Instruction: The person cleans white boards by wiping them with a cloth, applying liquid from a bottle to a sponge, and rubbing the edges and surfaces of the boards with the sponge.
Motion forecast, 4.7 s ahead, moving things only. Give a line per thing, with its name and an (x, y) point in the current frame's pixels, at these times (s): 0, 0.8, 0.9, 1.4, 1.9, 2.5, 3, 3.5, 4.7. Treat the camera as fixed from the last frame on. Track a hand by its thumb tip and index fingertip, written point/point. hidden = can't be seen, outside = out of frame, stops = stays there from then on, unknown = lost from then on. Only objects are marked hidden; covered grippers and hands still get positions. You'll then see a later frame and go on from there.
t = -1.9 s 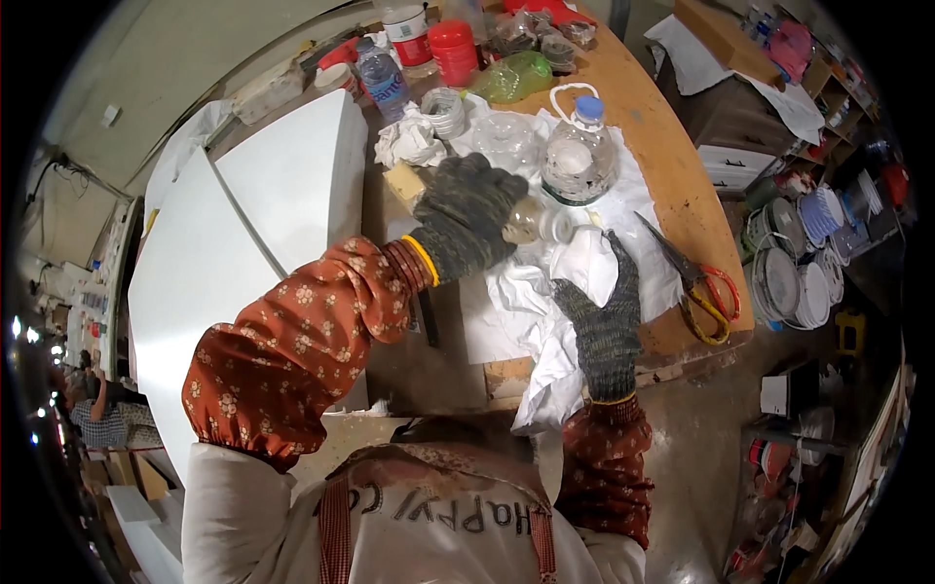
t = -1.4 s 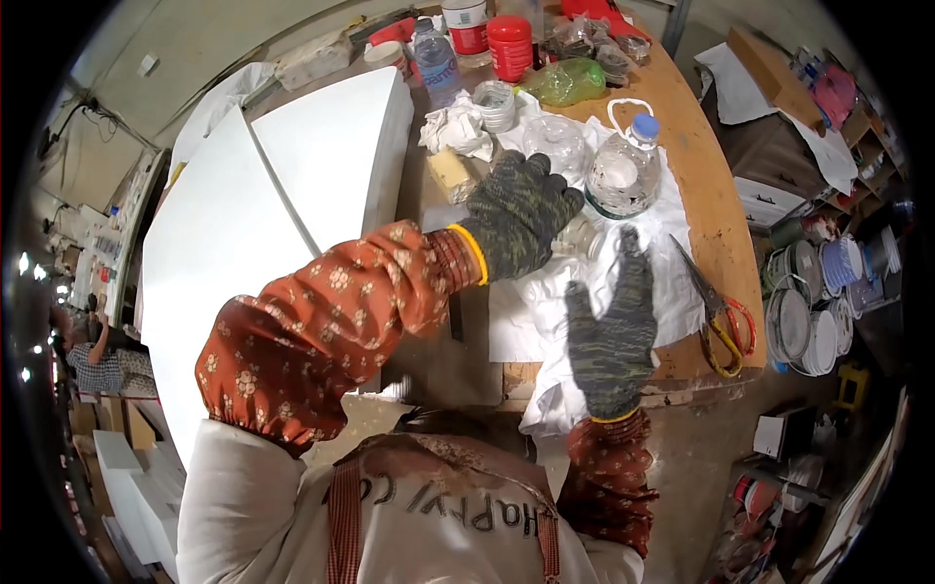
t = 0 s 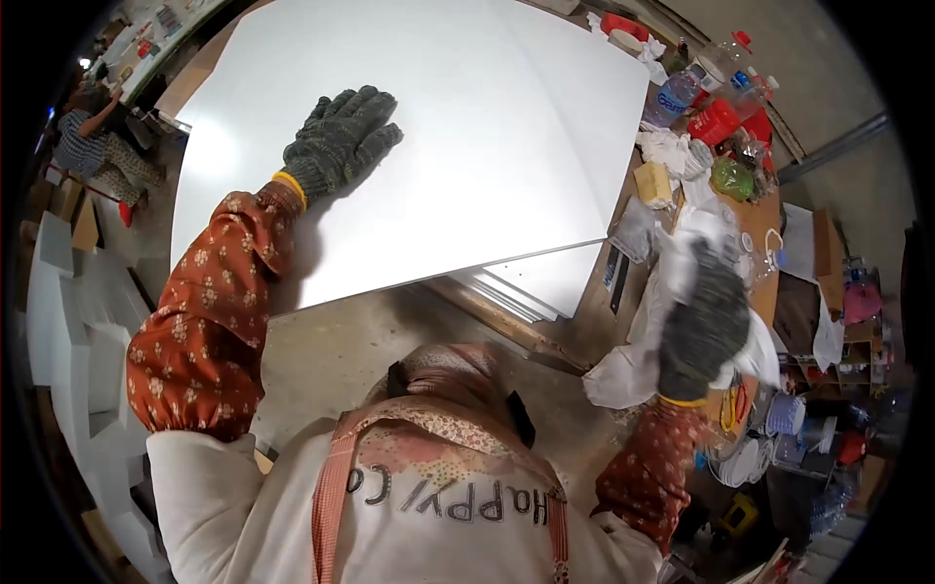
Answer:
white cloth: (654, 314) (638, 301) (629, 304) (584, 350) (556, 333) (276, 225) (571, 314) (580, 281) (463, 346)
large white board: (409, 153) (409, 153) (409, 153) (409, 153) (296, 183) (285, 143) (319, 131) (326, 159) (313, 141)
left hand: (423, 135)/(415, 101) (408, 136)/(398, 104) (409, 135)/(399, 103) (412, 133)/(406, 105) (182, 233)/(193, 218) (189, 288)/(197, 242) (287, 294)/(270, 268) (231, 219)/(240, 200) (346, 313)/(344, 280)
right hand: (699, 305)/(707, 264) (541, 256)/(560, 232) (539, 256)/(560, 234) (624, 242)/(635, 222) (549, 242)/(538, 177) (235, 310)/(206, 294) (577, 184)/(597, 142) (512, 320)/(511, 268) (499, 337)/(498, 296)

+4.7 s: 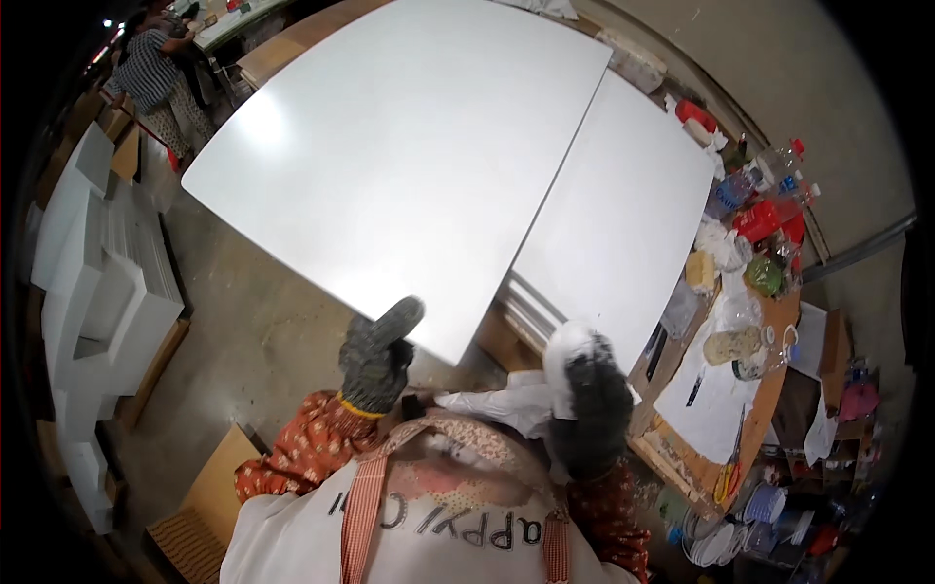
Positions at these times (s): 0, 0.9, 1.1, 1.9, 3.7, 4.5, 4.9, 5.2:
white cloth: (529, 397) (438, 216) (550, 159) (548, 258) (674, 339) (348, 193) (243, 129) (256, 168)
large white board: (409, 161) (360, 131) (368, 112) (413, 87) (480, 117) (480, 117) (480, 117) (490, 152)
gray sanding block: (679, 308) (679, 308) hidden hidden hidden hidden hidden (699, 276)
left hand: (403, 343)/(414, 311) (188, 281)/(194, 270) (175, 283)/(176, 271) (196, 130)/(200, 136) (382, 135)/(431, 79) (346, 153)/(364, 143) (224, 113)/(224, 103) (264, 133)/(268, 127)
right hand: (561, 393)/(573, 359) (444, 134)/(448, 101) (578, 98)/(596, 81) (617, 193)/(657, 189) (607, 213)/(665, 192) (467, 203)/(467, 173) (715, 301)/(745, 282) (686, 283)/(724, 280)

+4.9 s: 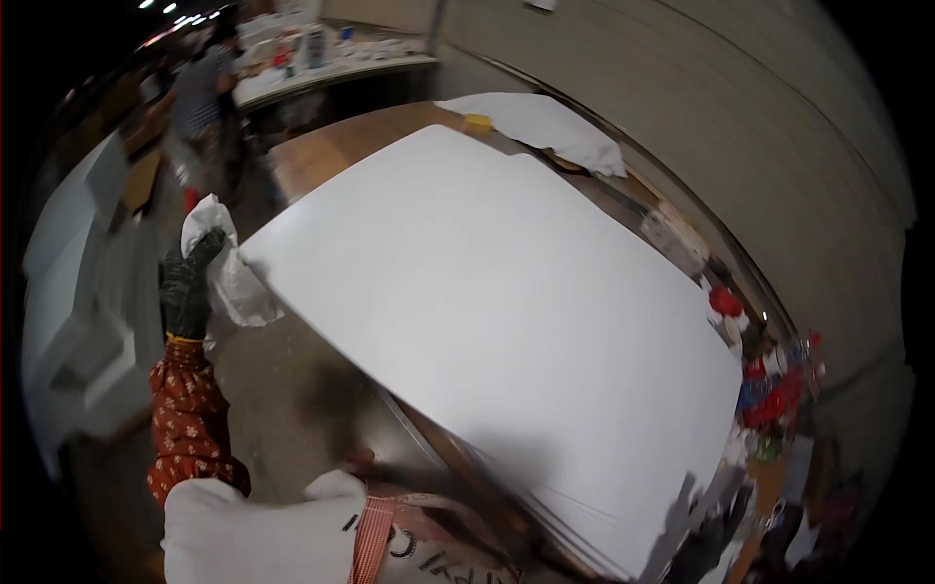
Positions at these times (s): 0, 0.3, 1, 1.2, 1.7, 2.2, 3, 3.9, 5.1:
white cloth: (231, 270) (244, 304) (298, 271) (299, 279) (339, 250) (310, 259) (325, 263) (374, 234) (369, 235)
large white board: (504, 321) (511, 344) (558, 385) (566, 403) (537, 401) (494, 365) (496, 350) (549, 382) (549, 382)
gray sanding block: hidden (702, 460) (701, 538) (714, 544) outside (545, 557) hidden (549, 567) (534, 526)
left hand: (209, 244)/(212, 226) (256, 264)/(261, 255) (324, 221)/(321, 204) (334, 227)/(332, 209) (399, 218)/(418, 217) (384, 264)/(412, 213) (399, 252)/(424, 219) (472, 335)/(516, 299) (459, 322)/(494, 314)
right hand: (718, 499)/(747, 475) (690, 472)/(724, 460) (683, 537)/(715, 534) (701, 555)/(720, 546) outside (532, 555)/(569, 568) (243, 298)/(264, 260) (532, 556)/(560, 550) (523, 530)/(561, 515)

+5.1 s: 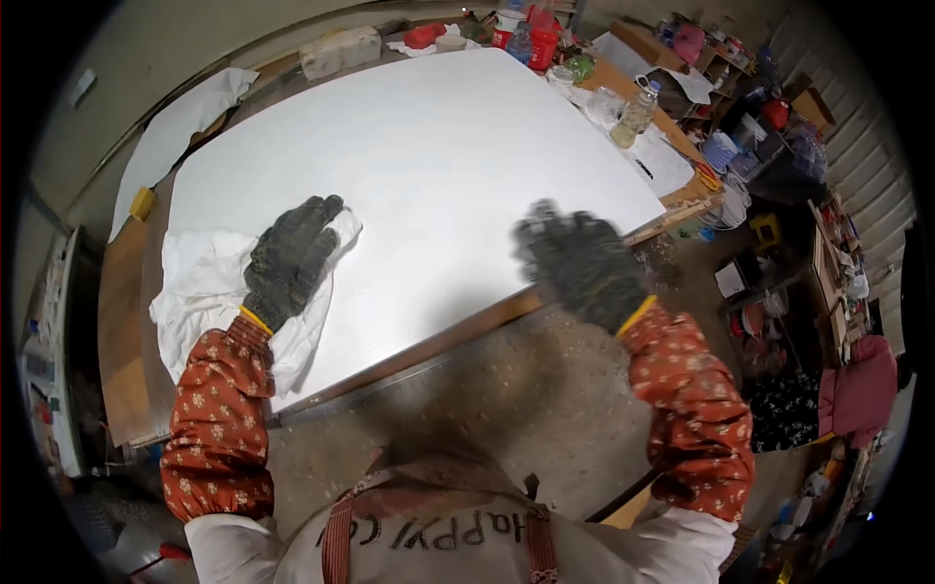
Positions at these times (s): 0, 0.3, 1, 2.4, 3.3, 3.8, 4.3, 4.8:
white cloth: (219, 292) (226, 287) (230, 292) (224, 287) (234, 311) (233, 306) (239, 348) (281, 269)
large white board: (409, 197) (409, 197) (409, 197) (409, 197) (409, 197) (409, 197) (406, 211) (445, 180)
gray sanding block: (532, 251) (540, 237) (537, 228) hidden (311, 375) (464, 291) (588, 225) (639, 208)
left hand: (325, 241)/(332, 208) (328, 238)/(333, 205) (324, 239)/(326, 208) (332, 250)/(333, 215) (303, 244)/(299, 217) (298, 258)/(290, 228) (248, 265)/(245, 239) (356, 215)/(350, 190)
right hand: (531, 262)/(532, 225) (542, 262)/(535, 225) (532, 261)/(522, 228) (377, 363)/(347, 348) (341, 398)/(302, 390) (309, 412)/(291, 391) (565, 234)/(575, 214) (605, 221)/(607, 206)

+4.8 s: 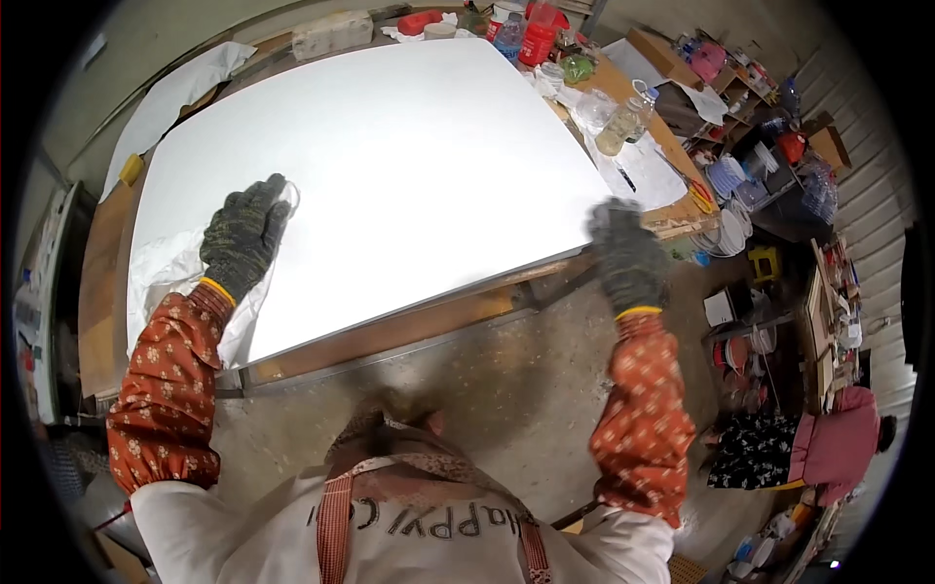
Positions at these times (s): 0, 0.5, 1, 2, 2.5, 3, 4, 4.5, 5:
white cloth: (187, 274) (187, 283) (240, 207) (313, 193) (364, 184) (338, 190) (432, 160) (348, 215) (337, 239)
large white board: (373, 175) (379, 192) (376, 166) (405, 157) (412, 141) (387, 132) (407, 122) (407, 142) (394, 149)
gray sanding block: (602, 219) (626, 239) (627, 195) (600, 161) (582, 128) (591, 126) (617, 158) (605, 157) (580, 155)
left hand: (263, 216)/(261, 188) (245, 210)/(236, 186) (353, 174)/(355, 138) (395, 163)/(384, 132) (440, 158)/(429, 125) (442, 169)/(428, 136) (544, 191)/(539, 148) (435, 222)/(422, 180) (439, 224)/(425, 181)
right hand: (558, 233)/(562, 214) (605, 249)/(624, 222) (621, 239)/(621, 207) (588, 201)/(588, 167) (565, 164)/(552, 136) (580, 163)/(562, 149) (583, 216)/(591, 170) (580, 198)/(575, 155) (560, 204)/(536, 176)

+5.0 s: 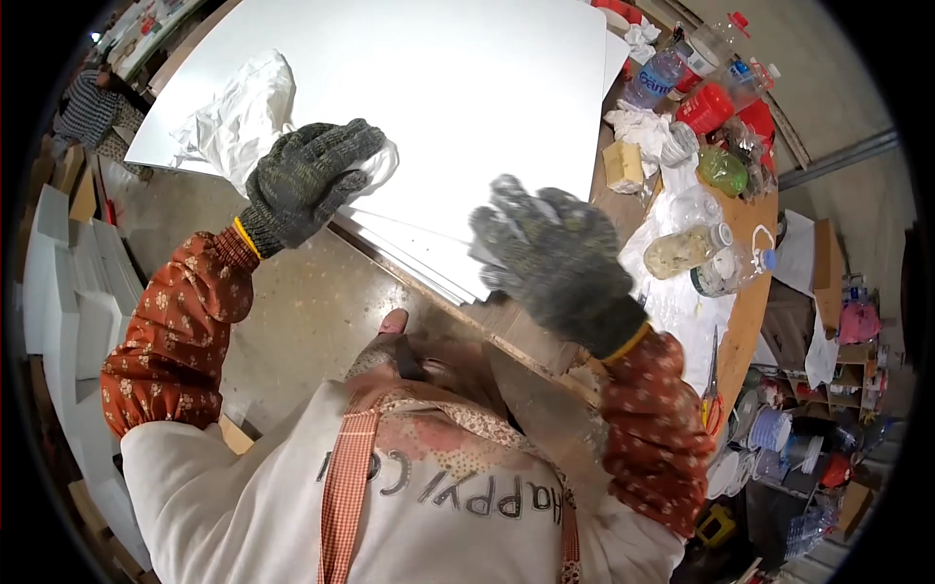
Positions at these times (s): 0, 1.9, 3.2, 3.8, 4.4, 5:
white cloth: (256, 128) (261, 168) (270, 157) (257, 190) (280, 257) (276, 318)
large white board: (394, 95) (399, 97) (398, 100) (434, 119) (436, 79) (436, 79)
gray sanding block: (500, 226) (619, 295) (619, 295) hidden hidden hidden
yellow sponge: (624, 166) (627, 225) (484, 259) (638, 299) (272, 186) (235, 152)
left hand: (359, 178)/(378, 137) (252, 162)/(250, 133) (253, 161)/(251, 132) (231, 167)/(226, 142) (262, 218)/(261, 201) (266, 282)/(268, 267)
right hand: (490, 267)/(486, 218) (607, 231)/(636, 196) (493, 263)/(486, 216) (610, 301)/(669, 269) (284, 190)/(264, 144) (250, 151)/(233, 115)

